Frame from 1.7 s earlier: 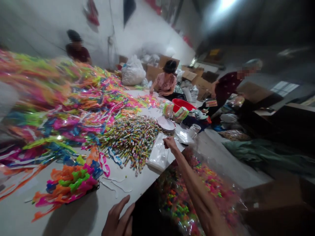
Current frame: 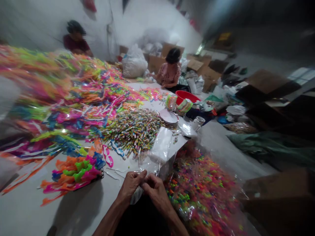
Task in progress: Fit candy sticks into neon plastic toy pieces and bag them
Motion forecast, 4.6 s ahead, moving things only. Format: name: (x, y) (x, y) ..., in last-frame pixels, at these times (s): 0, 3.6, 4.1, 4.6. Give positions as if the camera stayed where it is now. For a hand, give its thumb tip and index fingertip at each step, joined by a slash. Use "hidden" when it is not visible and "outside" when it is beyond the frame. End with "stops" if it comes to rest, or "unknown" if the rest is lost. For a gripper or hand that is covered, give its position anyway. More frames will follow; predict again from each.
bundle of neon candy toys: (75, 176) (75, 176) (75, 176) (80, 209)
clear plastic bag: (145, 176) (73, 164) (72, 152) (72, 168)
left hand: (146, 170)/(142, 182) (56, 190)/(59, 177) (50, 164)/(47, 167) (60, 191)/(70, 184)
right hand: (141, 182)/(144, 185) (107, 163)/(108, 171) (104, 146)/(106, 148) (103, 171)/(105, 179)

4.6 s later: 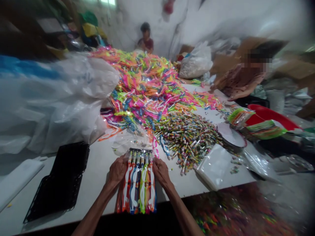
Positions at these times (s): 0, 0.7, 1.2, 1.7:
bundle of neon candy toys: (138, 184) (148, 218) (148, 232) (154, 207)
clear plastic bag: (134, 146) (144, 171) (146, 192) (151, 191)
left hand: (126, 159)/(129, 157) (133, 188)/(140, 183) (124, 226)/(130, 224) (128, 194)/(132, 182)
right hand: (154, 161)/(153, 168) (162, 193)/(162, 200) outside (184, 207)/(183, 222)

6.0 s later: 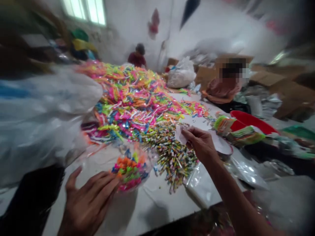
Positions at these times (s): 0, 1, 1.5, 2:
bundle of neon candy toys: hidden (103, 208) outside hidden
clear plastic bag: hidden (100, 195) outside hidden
right hand: (182, 131)/(184, 137) (121, 219)/(120, 183) unknown

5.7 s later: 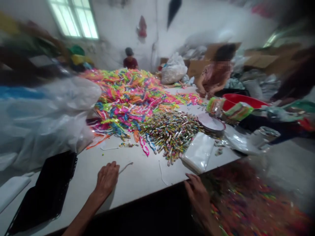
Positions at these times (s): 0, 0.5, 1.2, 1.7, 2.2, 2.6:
pink plastic toy piece: (144, 146) (145, 150) (124, 152) (114, 153) (101, 150) (101, 152)
blue plastic toy piece: (152, 144) (150, 143) (136, 154) (131, 157) (130, 156) (116, 165)
left hand: (116, 171)/(120, 168) (142, 141)/(140, 138) (119, 157)/(122, 154) (106, 155)/(112, 154) (108, 152)/(113, 148) (121, 153)/(122, 155)
right hand: (188, 180)/(186, 173) (149, 152)/(147, 152) (138, 163)/(137, 162) (133, 165)/(132, 166) (130, 164)/(130, 165) (128, 154)/(128, 152)

